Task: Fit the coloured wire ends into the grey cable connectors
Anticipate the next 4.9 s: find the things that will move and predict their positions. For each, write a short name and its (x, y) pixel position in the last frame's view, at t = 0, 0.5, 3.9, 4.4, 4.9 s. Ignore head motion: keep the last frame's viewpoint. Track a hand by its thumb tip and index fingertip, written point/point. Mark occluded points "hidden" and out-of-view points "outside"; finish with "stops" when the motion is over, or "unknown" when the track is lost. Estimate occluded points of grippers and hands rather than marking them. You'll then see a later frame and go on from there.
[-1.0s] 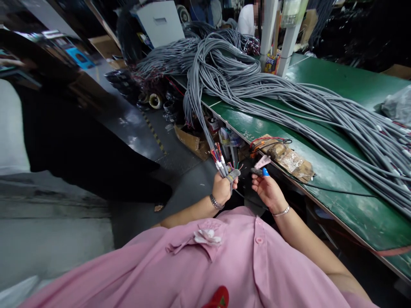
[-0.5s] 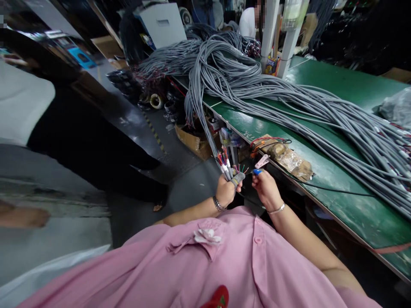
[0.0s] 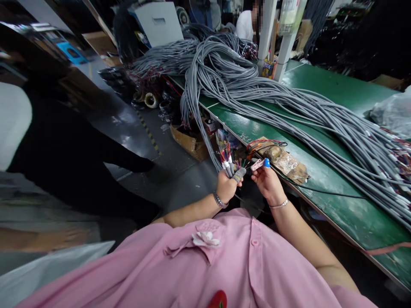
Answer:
bunch of grey cables with coloured wire ends: (228, 168) (231, 170) (235, 176) (236, 182) (248, 186)
left hand: (245, 169)/(242, 174) (246, 171)/(243, 176) (241, 193)/(238, 187) (240, 204)/(240, 195) (249, 207)/(250, 198)

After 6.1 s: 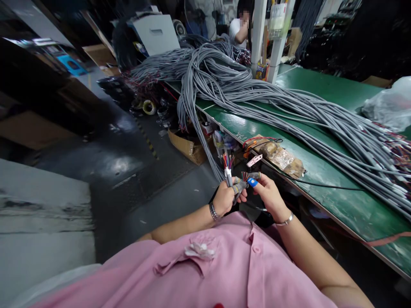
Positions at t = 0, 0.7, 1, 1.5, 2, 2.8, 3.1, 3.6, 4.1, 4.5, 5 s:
bunch of grey cables with coloured wire ends: (229, 175) (229, 174) (227, 174) (226, 173) (226, 170) (224, 169) (225, 168) (227, 162) (233, 160) (231, 162) (229, 161)
left hand: (246, 183)/(245, 189) (244, 180)/(243, 188) (243, 179)/(242, 187) (243, 177)/(241, 186) (242, 175)/(241, 183) (240, 175)/(239, 182) (239, 175)/(238, 181) (240, 170)/(239, 177) (245, 170)/(245, 177) (244, 172)/(242, 179) (243, 169)/(243, 176)
right hand: (250, 180)/(248, 178) (245, 177)/(245, 180) (245, 176)/(245, 179) (246, 177)/(246, 178) (247, 176)/(248, 178) (246, 176)/(246, 178) (245, 177)/(245, 178) (265, 160)/(253, 165) (262, 153)/(255, 161) (266, 155)/(254, 162) (260, 156)/(251, 161)

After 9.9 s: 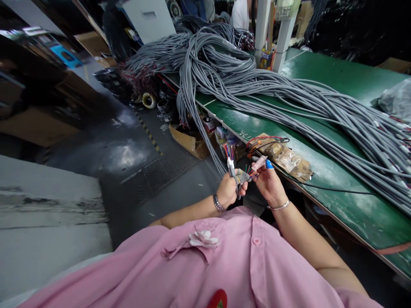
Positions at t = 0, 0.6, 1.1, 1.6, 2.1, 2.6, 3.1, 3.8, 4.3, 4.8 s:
bunch of grey cables with coloured wire ends: (231, 168) (229, 170) (232, 167) (232, 168) (232, 168) (228, 171) (231, 168) (228, 172) (233, 181) (235, 180)
left hand: (247, 175)/(247, 179) (247, 176)/(246, 180) (248, 173)/(248, 177) (249, 175)/(248, 178) (249, 174)/(248, 178) (246, 175)/(245, 179) (247, 174)/(246, 177) (245, 178)/(243, 183) (248, 188)/(246, 193) (251, 189)/(249, 195)
right hand: (269, 161)/(259, 162) (267, 161)/(259, 164) (265, 159)/(258, 161) (266, 158)/(259, 162) (265, 158)/(259, 162) (267, 160)/(260, 163) (268, 158)/(257, 162) (264, 166)/(253, 173) (251, 181)/(252, 183) (254, 180)/(252, 183)

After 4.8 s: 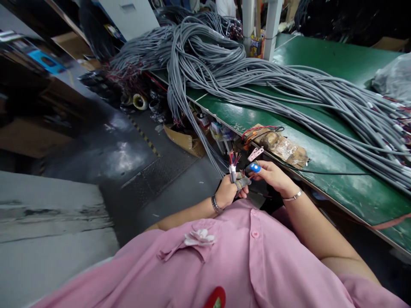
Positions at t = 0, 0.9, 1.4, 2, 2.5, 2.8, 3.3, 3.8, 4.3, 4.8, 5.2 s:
bunch of grey cables with coloured wire ends: (232, 172) (224, 169) (222, 166) (224, 168) (223, 168) (223, 169) (229, 162) stops
left hand: (249, 179)/(247, 185) (241, 171)/(242, 177) (240, 168)/(239, 174) (242, 173)/(242, 178) (240, 172)/(238, 177) (241, 173)/(240, 178) (244, 168)/(244, 173) (249, 165)/(248, 171) stops
right hand: (251, 170)/(249, 174) (246, 170)/(247, 172) (246, 170)/(248, 173) (245, 169)/(246, 175) (246, 172)/(248, 175) (244, 169)/(245, 172) (267, 150)/(256, 157) (263, 148)/(256, 154) stops

